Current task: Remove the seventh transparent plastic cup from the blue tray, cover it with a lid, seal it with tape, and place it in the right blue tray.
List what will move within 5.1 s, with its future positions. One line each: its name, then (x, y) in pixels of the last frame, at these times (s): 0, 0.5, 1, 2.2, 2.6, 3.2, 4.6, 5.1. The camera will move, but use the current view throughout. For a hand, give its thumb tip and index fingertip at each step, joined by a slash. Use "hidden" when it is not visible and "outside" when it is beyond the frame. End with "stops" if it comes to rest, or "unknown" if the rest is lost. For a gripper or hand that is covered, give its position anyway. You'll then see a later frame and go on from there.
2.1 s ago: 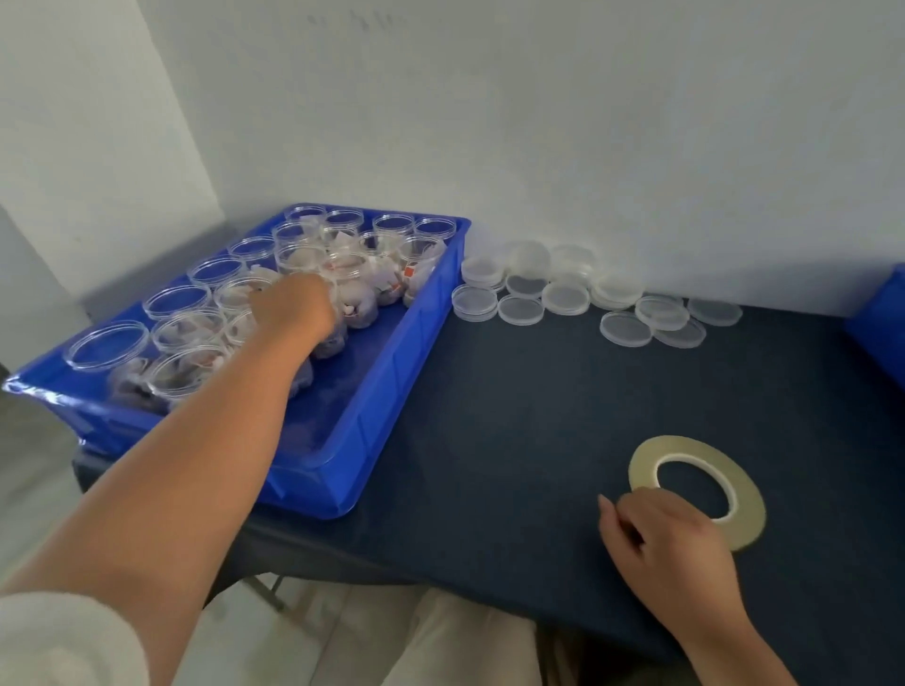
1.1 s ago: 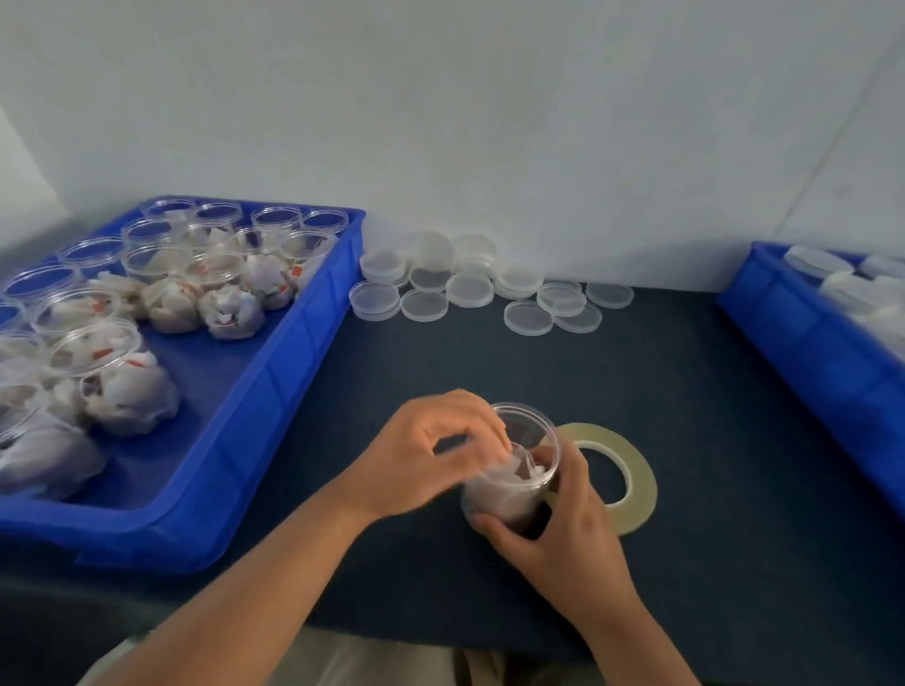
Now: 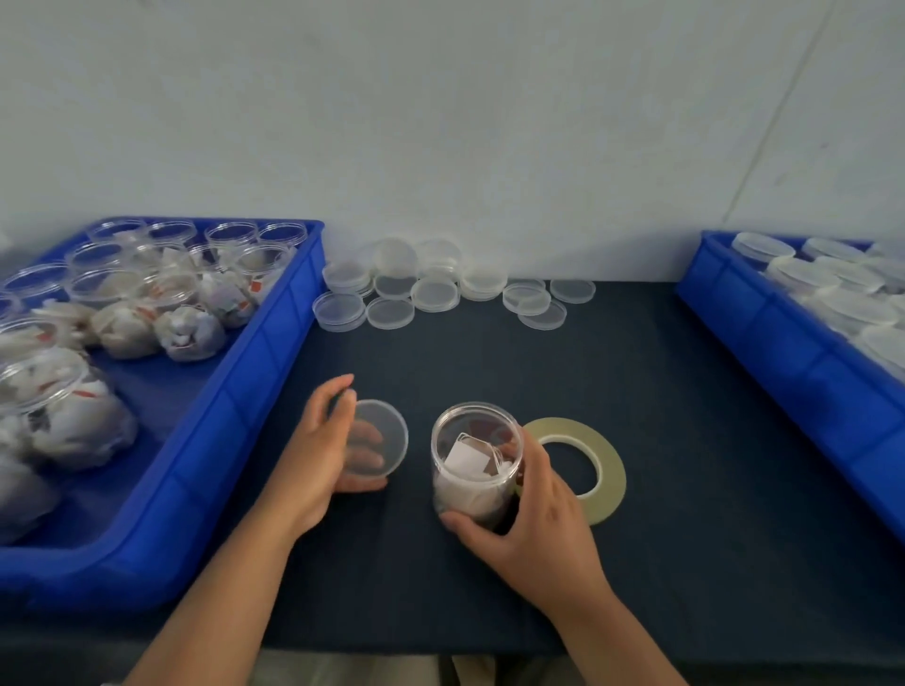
clear plastic cup with tea bags: (475, 467) (475, 469) (486, 474) hidden (480, 506) (464, 501) stops
round translucent plastic lid: (371, 438) (398, 405) (488, 439) (489, 474) (483, 479) (465, 477) stops
yellowish tape roll: (568, 470) (568, 470) (568, 470) (568, 470) (568, 470) (568, 470) (597, 541) (590, 566)
left hand: (352, 388)/(364, 382) (430, 415)/(412, 356) (535, 474)/(502, 388) (542, 478)/(509, 436) (536, 505)/(520, 443) (493, 555)/(439, 409) (557, 533)/(547, 510) (535, 538)/(538, 551)
right hand: (444, 523)/(503, 424) (445, 523)/(502, 424) (448, 517)/(483, 431) (446, 533)/(475, 463) (435, 539)/(465, 450) (449, 580)/(486, 427) (572, 608)/(591, 583) (534, 616)/(586, 498)

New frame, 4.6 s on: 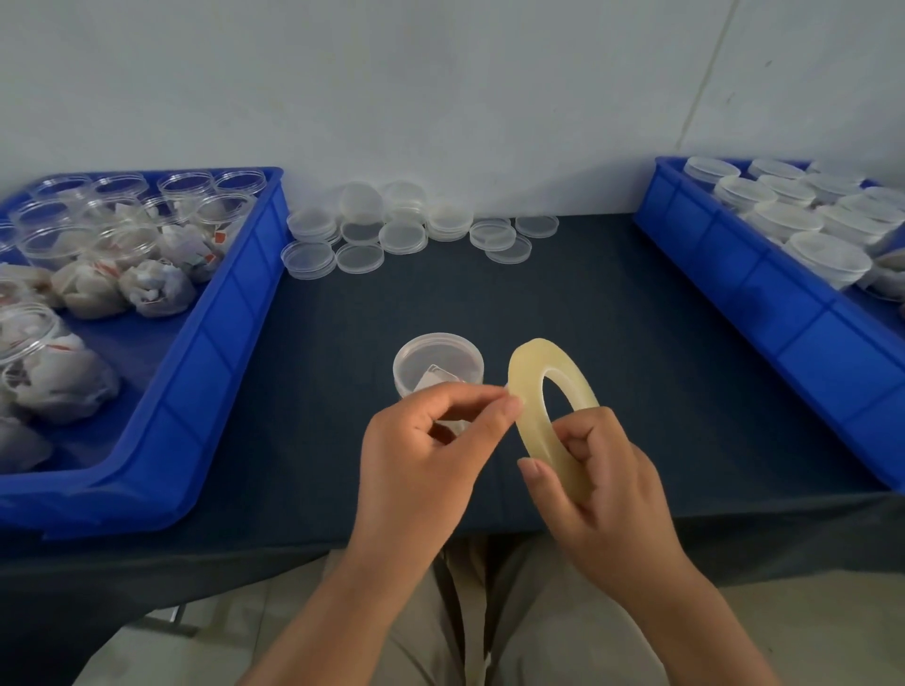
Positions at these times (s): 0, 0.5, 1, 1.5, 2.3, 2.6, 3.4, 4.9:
clear plastic cup with tea bags: (440, 392) (440, 392) (439, 399) (443, 428) (443, 427) (442, 428) (422, 421) (403, 430)
round translucent plastic lid: (438, 366) (438, 366) (438, 367) (450, 372) (449, 371) (447, 372) (434, 365) (422, 374)
yellowish tape roll: (556, 420) (554, 443) (560, 419) (530, 417) (519, 401) (517, 405) hidden (486, 392)
left hand: (516, 399)/(509, 386) (500, 411)/(504, 424) (459, 434)/(391, 361) (453, 389)/(410, 319) (485, 395)/(431, 344) (476, 389)/(428, 350) (427, 366)/(420, 353) (395, 354)/(434, 365)
right hand: (530, 453)/(548, 443) (503, 474)/(542, 376) (542, 432)/(526, 429) (517, 413)/(499, 423) (493, 375)/(482, 388) (492, 376)/(483, 385) (505, 376)/(495, 366) (463, 393)/(446, 355)

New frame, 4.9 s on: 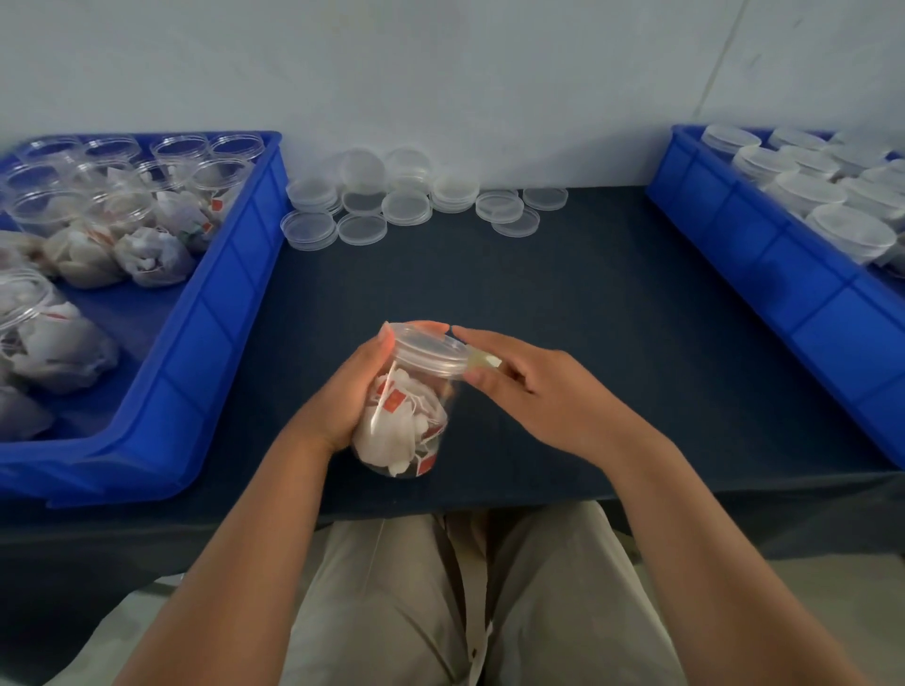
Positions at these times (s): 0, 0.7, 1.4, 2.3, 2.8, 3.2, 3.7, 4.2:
clear plastic cup with tea bags: (409, 403) (420, 383) (411, 390) (414, 402) (413, 394) (405, 394) (423, 404) (430, 409)
yellowish tape roll: (495, 365) (501, 384) (498, 370) (501, 366) (492, 375) (496, 359) (528, 361) (553, 363)
left hand: (402, 324)/(441, 337) (451, 334)/(416, 312) (388, 315)/(406, 305) (411, 315)/(442, 333) (453, 339)/(419, 316) (415, 320)/(415, 321) (468, 385)/(427, 334) (440, 356)/(426, 332)
right hand: (472, 366)/(454, 327) (476, 381)/(473, 338) (471, 361)/(463, 328) (470, 362)/(458, 332) (474, 375)/(470, 346) (487, 367)/(471, 381) (491, 364)/(483, 390) (495, 374)/(498, 324)

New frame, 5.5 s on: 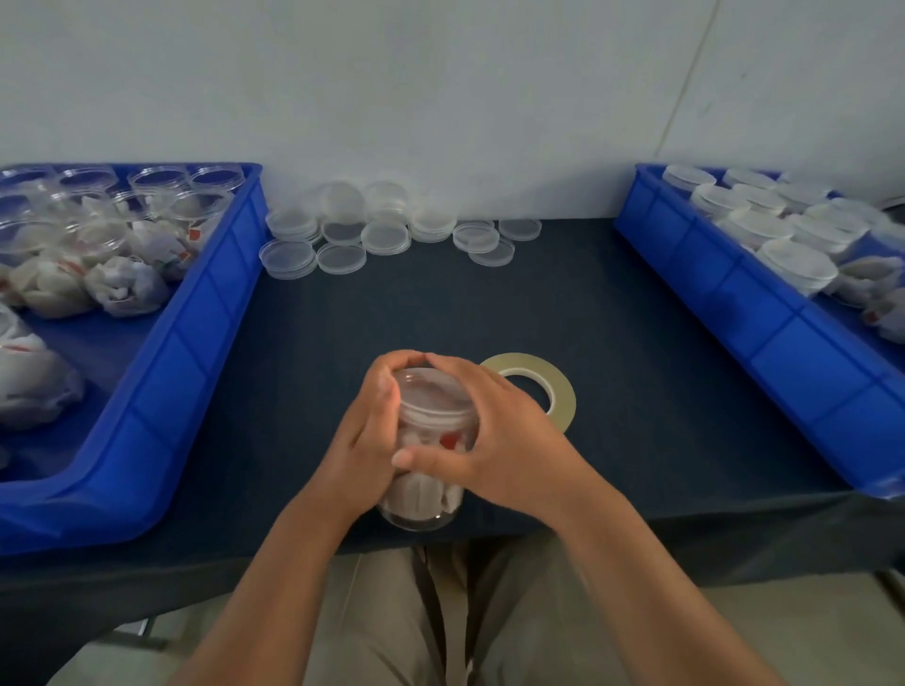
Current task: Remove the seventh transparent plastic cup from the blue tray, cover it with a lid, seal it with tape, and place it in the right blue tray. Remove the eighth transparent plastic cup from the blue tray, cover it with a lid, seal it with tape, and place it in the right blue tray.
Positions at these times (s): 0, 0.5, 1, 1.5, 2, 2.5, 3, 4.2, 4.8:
clear plastic cup with tea bags: (427, 453) (708, 267) (834, 300) (819, 289) hidden hidden hidden hidden hidden
round translucent plastic lid: (433, 395) (759, 225) (843, 287) (827, 278) hidden hidden hidden hidden hidden
clear plastic cup with tea bags: (119, 270) (119, 270) (119, 270) (119, 270) (119, 270) (119, 270) (113, 279) (418, 392) (415, 397)
left hand: (394, 366)/(428, 360) (347, 377)/(391, 382) (376, 377)/(399, 381) (391, 388)/(405, 395) (379, 379)/(405, 404) (365, 378)/(387, 398) (103, 284)/(90, 272) (415, 406)/(404, 384) (313, 293)/(287, 258)
right hand: (397, 454)/(422, 359) (696, 268)/(759, 191) (802, 276)/(870, 275) (824, 271)/(887, 271) (801, 165)/(805, 158) (419, 426)/(419, 455) (424, 428)/(430, 455) (380, 437)/(424, 350) (376, 447)/(422, 359)

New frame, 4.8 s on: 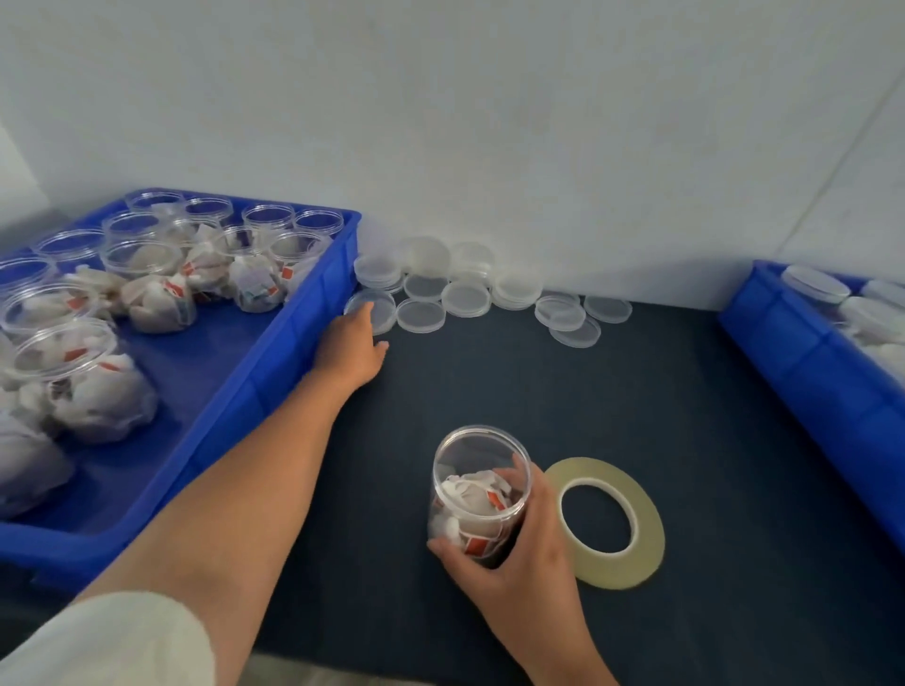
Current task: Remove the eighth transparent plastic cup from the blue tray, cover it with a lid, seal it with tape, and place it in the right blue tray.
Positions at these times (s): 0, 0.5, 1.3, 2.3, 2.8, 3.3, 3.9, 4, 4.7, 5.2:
clear plastic cup with tea bags: (479, 496) (475, 503) (478, 503) (495, 519) (487, 513) (498, 511) (485, 513) (486, 521) (484, 511) (477, 503)
round translucent plastic lid: (371, 308) (371, 387) (352, 347) (503, 475) (492, 465) (503, 485) (489, 489) (486, 493) (488, 490) (481, 486)
round translucent plastic lid: (372, 318) (370, 399) (361, 426) stops
left hand: (386, 345)/(368, 305) (383, 414)/(380, 419) (364, 355)/(344, 332) (557, 506)/(529, 417) (521, 488)/(517, 447) (587, 522)/(532, 489) (537, 531)/(504, 427) (575, 524)/(498, 439) (557, 509)/(495, 431) (546, 543)/(505, 413)
right hand: (430, 556)/(497, 458) (427, 558)/(501, 463) (430, 556)/(500, 464) (434, 544)/(498, 460) (433, 544)/(496, 460) (449, 528)/(480, 485) (433, 549)/(487, 472) (438, 542)/(472, 492) (447, 540)/(479, 475) (411, 565)/(481, 452)

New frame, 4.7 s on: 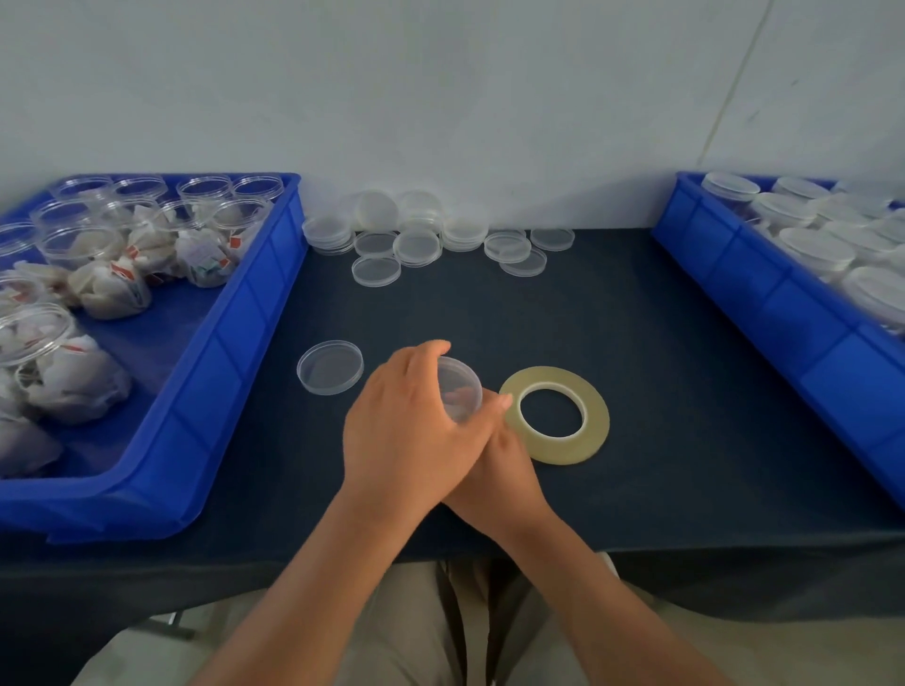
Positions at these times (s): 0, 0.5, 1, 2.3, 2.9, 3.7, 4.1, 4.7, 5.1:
yellowish tape roll: (553, 414) (553, 414) (549, 420) (511, 405) (510, 408) (500, 407) (507, 407) (501, 402) hidden
clear plastic cup with tea bags: (448, 416) (441, 409) (427, 405) (427, 408) (434, 423) (435, 422) (420, 425) (410, 436) (422, 438)
round translucent plastic lid: (445, 390) (438, 387) (427, 373) (426, 375) (445, 371) (445, 371) (431, 372) (428, 382) (434, 378)
left hand: (504, 393)/(446, 342) (497, 421)/(451, 323) (459, 431)/(391, 336) (452, 426)/(357, 348) (464, 399)/(437, 340) (464, 382)/(435, 355) (434, 368)/(424, 355) (402, 368)/(424, 364) (397, 370)/(398, 358)
right hand: (418, 442)/(442, 388) (390, 467)/(438, 365) (523, 452)/(542, 444) (496, 421)/(483, 432) (479, 394)/(470, 418) (472, 387)/(472, 410) (483, 398)/(464, 391) (473, 402)/(464, 362) (470, 394)/(467, 370)

